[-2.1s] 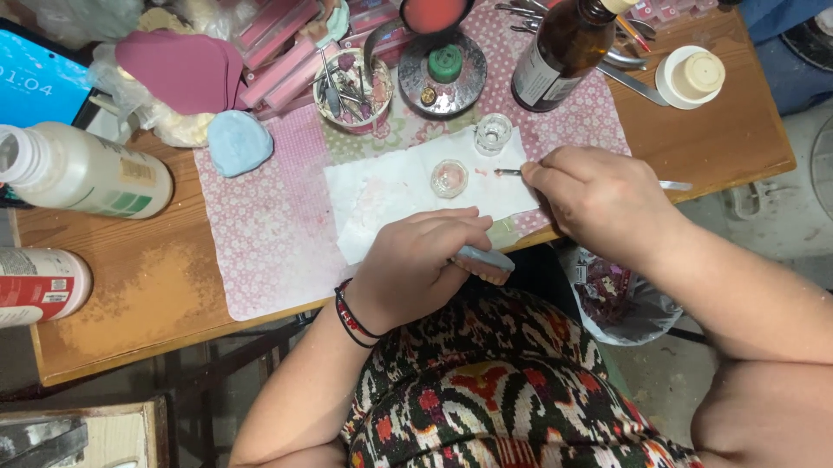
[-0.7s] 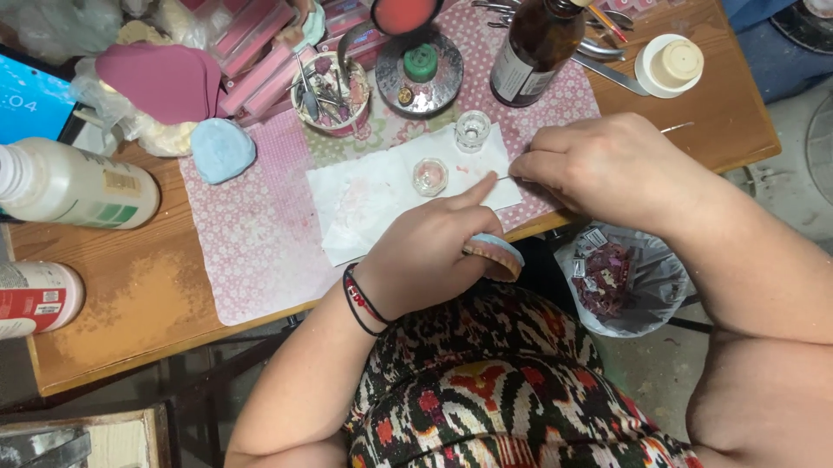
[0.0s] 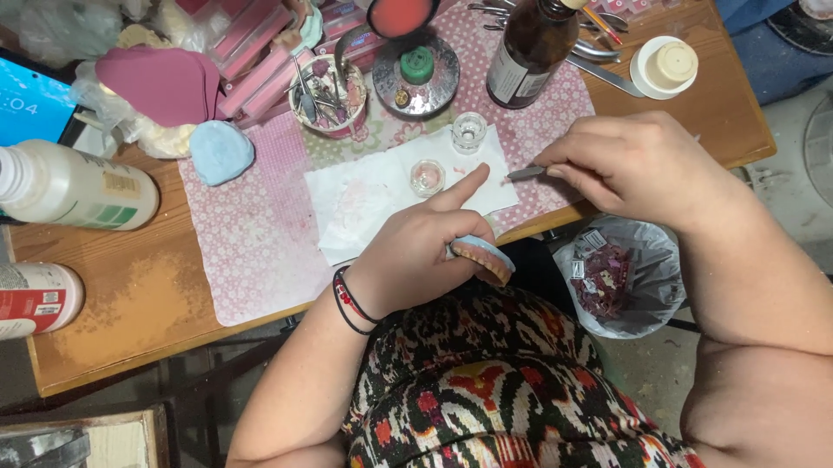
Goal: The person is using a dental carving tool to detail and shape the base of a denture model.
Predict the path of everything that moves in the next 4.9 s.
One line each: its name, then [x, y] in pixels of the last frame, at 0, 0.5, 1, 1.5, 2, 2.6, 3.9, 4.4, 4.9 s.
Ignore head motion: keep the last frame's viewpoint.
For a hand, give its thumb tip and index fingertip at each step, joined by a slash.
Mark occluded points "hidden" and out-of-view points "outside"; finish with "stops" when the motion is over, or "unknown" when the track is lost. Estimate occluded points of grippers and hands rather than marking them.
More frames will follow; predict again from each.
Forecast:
denture model on blue base: [483, 259] [431, 233] [384, 193] [392, 197] [406, 203] [402, 210] [399, 202] stops
metal dental carving tool: [599, 157] [581, 161] [499, 187] [496, 159] [497, 156] [567, 146] [539, 159] stops
left hand: [461, 262]/[489, 260] [416, 235]/[425, 212] [362, 194]/[381, 177] [370, 206]/[391, 174] [388, 201]/[401, 198] [402, 217]/[381, 195] [377, 207]/[398, 182] [383, 203]/[393, 181] [383, 204]/[400, 182]
right hand: [553, 168]/[541, 162] [537, 170]/[530, 150] [452, 202]/[441, 182] [449, 181]/[432, 175] [459, 184]/[433, 176] [539, 144]/[530, 140] [462, 213]/[491, 209] [440, 221]/[459, 215] [451, 215]/[482, 218]

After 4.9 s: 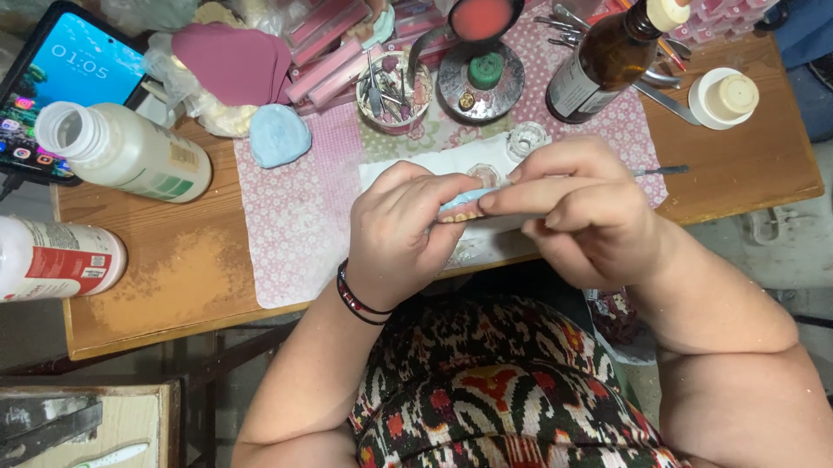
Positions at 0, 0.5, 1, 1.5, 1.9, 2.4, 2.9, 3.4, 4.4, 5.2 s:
left hand: [450, 205]/[473, 185] [445, 203]/[465, 189] [452, 199]/[469, 188] [429, 204]/[464, 188] [430, 199]/[463, 194] [438, 203]/[469, 195] [435, 206]/[466, 191] [439, 205]/[470, 190] [446, 205]/[468, 181] [440, 207]/[462, 189]
right hand: [532, 222]/[563, 228] [521, 224]/[551, 235] [527, 228]/[566, 239] [593, 141]/[592, 142] [526, 158]/[543, 140] [528, 264]/[552, 264] [517, 250]/[548, 253] [517, 242]/[547, 248] [515, 235]/[533, 239] [523, 235]/[559, 245]

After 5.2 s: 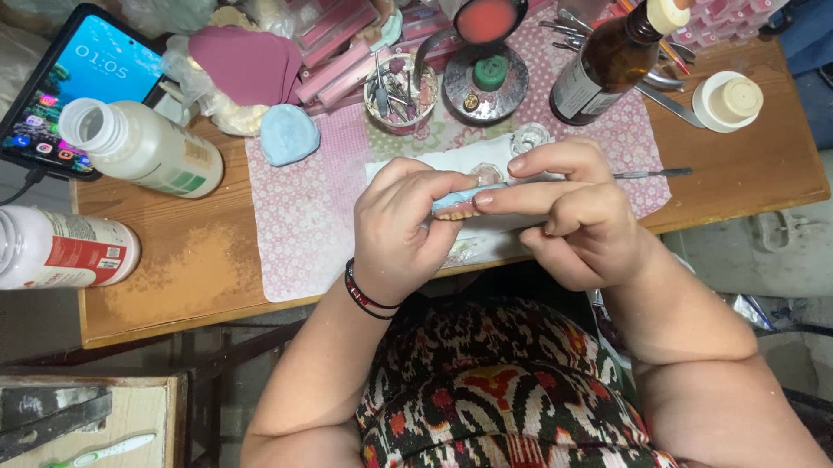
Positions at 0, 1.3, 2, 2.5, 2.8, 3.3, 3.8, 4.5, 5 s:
denture model on blue base: [463, 203] [463, 195] [463, 193] [467, 197] [462, 186] [465, 191] stops
right hand: [526, 228]/[561, 240] [515, 220]/[540, 233] [523, 208]/[500, 178] [516, 211]/[489, 187] [574, 144]/[546, 126] [527, 158]/[538, 145] [512, 233]/[479, 197] [525, 226]/[497, 189] [538, 214]/[509, 179]

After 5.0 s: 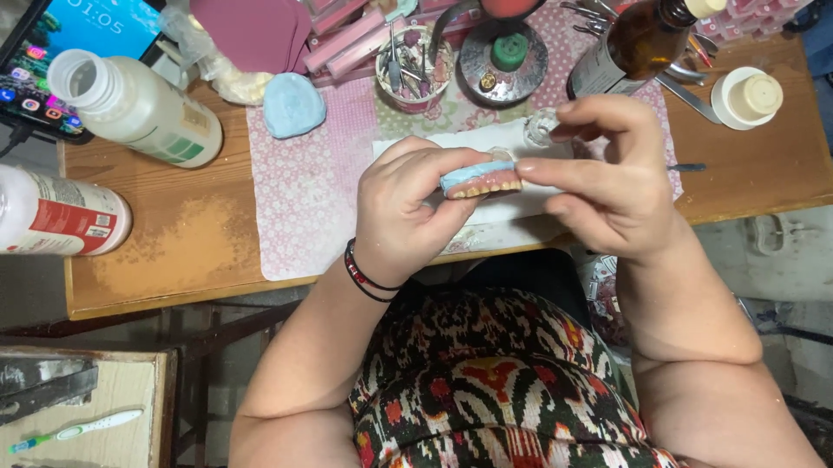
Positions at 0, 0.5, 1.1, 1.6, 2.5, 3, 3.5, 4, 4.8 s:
denture model on blue base: [480, 179] [476, 180] [470, 167] [464, 171] stops
left hand: [467, 187]/[482, 158] [449, 179]/[478, 160] [474, 171]/[458, 146] [474, 176]/[451, 151] [474, 175]/[456, 148] stops
right hand: [556, 201]/[528, 163] [592, 146]/[628, 152] [652, 176]/[653, 177] [659, 163]/[670, 167] [675, 149]/[661, 162] [661, 179]/[664, 172] [648, 186]/[670, 176] [621, 167]/[657, 133] [593, 174]/[650, 150]

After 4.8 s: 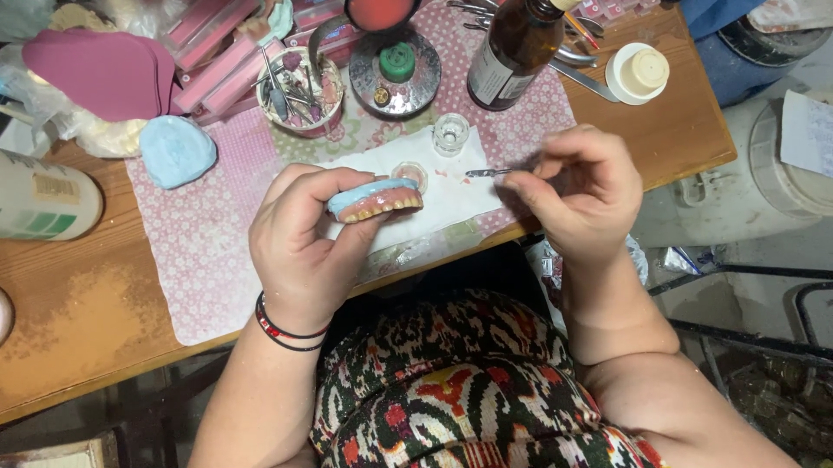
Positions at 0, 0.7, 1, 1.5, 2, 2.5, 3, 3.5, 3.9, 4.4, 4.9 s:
denture model on blue base: [376, 200] [379, 199] [379, 199] [382, 197] [370, 181] [376, 181] [376, 184] [381, 180] [384, 177] [387, 175] [391, 175]
metal dental carving tool: [541, 169] [541, 169] [541, 169] [543, 166] [625, 116] [547, 116] [589, 149] [561, 142] [486, 163] [499, 190] [463, 217]
left hand: [383, 195]/[362, 178] [393, 195]/[365, 179] [389, 193]/[367, 179] [379, 191]/[369, 178] [364, 182]/[356, 161] [371, 192]/[355, 156] [369, 195]/[356, 151] [364, 196]/[361, 141] [371, 191]/[356, 134] [371, 190]/[359, 132] [378, 193]/[366, 138]
right hand: [505, 177]/[552, 146] [493, 152]/[493, 120] [478, 156]/[470, 139] [546, 163]/[545, 170] [604, 159]/[591, 114] [499, 113]/[485, 117] [555, 146]/[536, 121] [527, 207]/[523, 190] [448, 190]/[465, 150] [474, 269]/[484, 220] [437, 281]/[443, 226]

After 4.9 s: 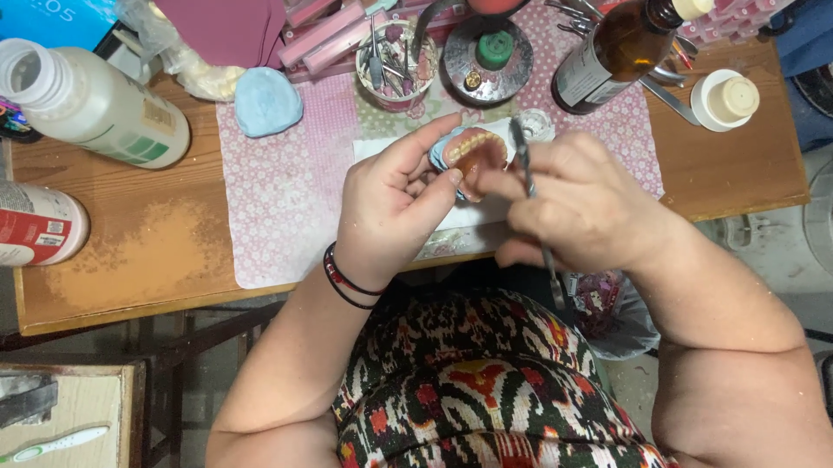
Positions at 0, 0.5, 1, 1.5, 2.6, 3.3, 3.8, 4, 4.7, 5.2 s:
denture model on blue base: [471, 160] [470, 155] [468, 156] [466, 154] [453, 175] [470, 190] [468, 192] [467, 190] [470, 184] [469, 176]
metal dental carving tool: [536, 212] [535, 220] [525, 226] [592, 235] [588, 208] [617, 253] [589, 243] [560, 242] [651, 232] [672, 144]
left hand: [455, 176]/[455, 121] [449, 172]/[452, 114] [444, 172]/[450, 114] [445, 170]/[444, 113] [453, 175]/[448, 132] [446, 191]/[471, 172] [451, 194]/[472, 173] [436, 204]/[475, 173] [444, 188]/[472, 162] [456, 188]/[461, 155]
right hand: [503, 268]/[517, 216] [504, 275]/[520, 233] [496, 274]/[511, 234] [549, 282]/[574, 255] [563, 157]/[554, 135] [581, 301]/[585, 262] [551, 285]/[569, 248] [522, 290]/[536, 251] [626, 251]/[615, 219] [581, 124]/[570, 124]

